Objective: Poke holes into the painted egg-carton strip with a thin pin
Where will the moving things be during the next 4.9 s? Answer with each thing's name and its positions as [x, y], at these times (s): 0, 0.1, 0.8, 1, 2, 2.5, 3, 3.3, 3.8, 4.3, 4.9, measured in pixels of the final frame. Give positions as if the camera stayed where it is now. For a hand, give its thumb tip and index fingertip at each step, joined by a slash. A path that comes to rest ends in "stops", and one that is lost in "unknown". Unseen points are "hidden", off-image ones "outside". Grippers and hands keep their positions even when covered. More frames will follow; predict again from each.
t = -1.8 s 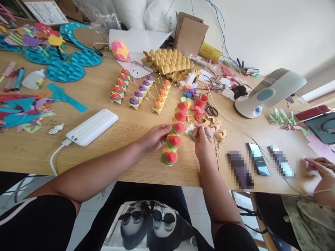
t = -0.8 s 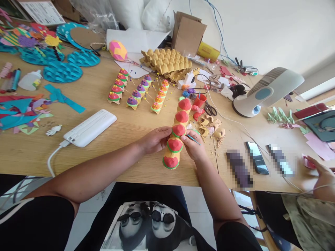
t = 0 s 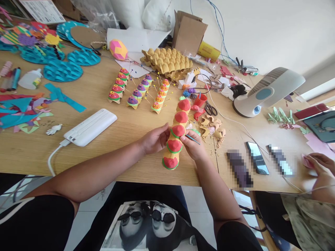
right hand: [180, 137]/[180, 137] [180, 137]/[181, 138] [186, 137]/[188, 138] [184, 137]/[185, 138] [182, 136]/[184, 138] [182, 138]/[183, 141] [181, 139]/[182, 142] [180, 139]/[182, 142] [182, 138]/[185, 143] [183, 137]/[186, 141] [184, 137]/[188, 141]

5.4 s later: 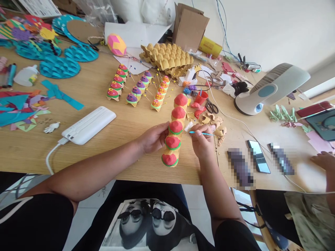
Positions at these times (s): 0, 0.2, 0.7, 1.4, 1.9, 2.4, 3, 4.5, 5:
thin teal pin tool: [199, 133] [203, 132] [193, 137] [194, 139] stops
left hand: [171, 123]/[176, 127] [170, 122]/[174, 125] [171, 122]/[178, 127] [172, 124]/[179, 129] [174, 124]/[181, 130] [174, 125]/[182, 129] [172, 124]/[179, 129] [177, 134]/[175, 134] [176, 131]/[177, 134]
right hand: [196, 131]/[197, 135] [198, 126]/[194, 129] [180, 136]/[180, 134] [181, 134]/[181, 138] [183, 132]/[182, 138] [184, 131]/[183, 138] [183, 134]/[181, 137] stops

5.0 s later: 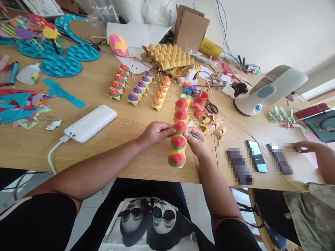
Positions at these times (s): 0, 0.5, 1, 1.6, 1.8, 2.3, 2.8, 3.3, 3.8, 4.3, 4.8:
thin teal pin tool: [196, 136] [196, 136] [196, 137] [196, 138] [197, 138] [202, 130] [194, 134] [193, 133] [193, 133] [195, 136] [192, 136]
left hand: [177, 130]/[178, 133] [176, 130]/[178, 133] [177, 131]/[177, 134] [176, 133]/[178, 133] [173, 125]/[179, 132] [170, 120]/[174, 125] unknown
right hand: [184, 133]/[183, 135] [184, 134]/[183, 135] [184, 134]/[183, 135] [185, 136]/[184, 136] [183, 135]/[184, 137] [201, 125]/[192, 123] [185, 134]/[188, 133] [184, 132]/[187, 135] [183, 131]/[187, 135] [185, 133]/[189, 137] [182, 133]/[187, 138]

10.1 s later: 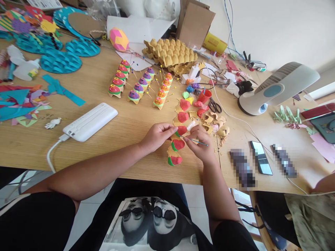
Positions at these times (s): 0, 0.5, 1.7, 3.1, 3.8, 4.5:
right hand: [184, 137]/[188, 142] [183, 137]/[187, 142] [182, 137]/[186, 142] [181, 137]/[186, 143] [191, 135]/[194, 137] [186, 136]/[189, 140]

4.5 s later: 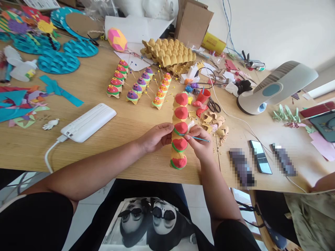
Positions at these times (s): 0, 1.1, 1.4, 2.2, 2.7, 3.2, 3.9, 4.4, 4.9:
thin teal pin tool: [196, 138] [203, 136] [198, 138] [198, 139] [199, 138] [200, 139] [199, 144] [204, 135] [201, 139]
left hand: [174, 125]/[176, 131] [174, 125]/[177, 126] [175, 129]/[179, 129] [177, 133]/[178, 131] [175, 129]/[178, 132] stops
right hand: [185, 136]/[188, 139] [194, 128]/[188, 133] [185, 135]/[184, 132] [185, 134]/[186, 134] [188, 133]/[187, 135] [187, 135]/[186, 137] [182, 138]/[186, 142] [198, 132]/[199, 133] [189, 136]/[193, 138]

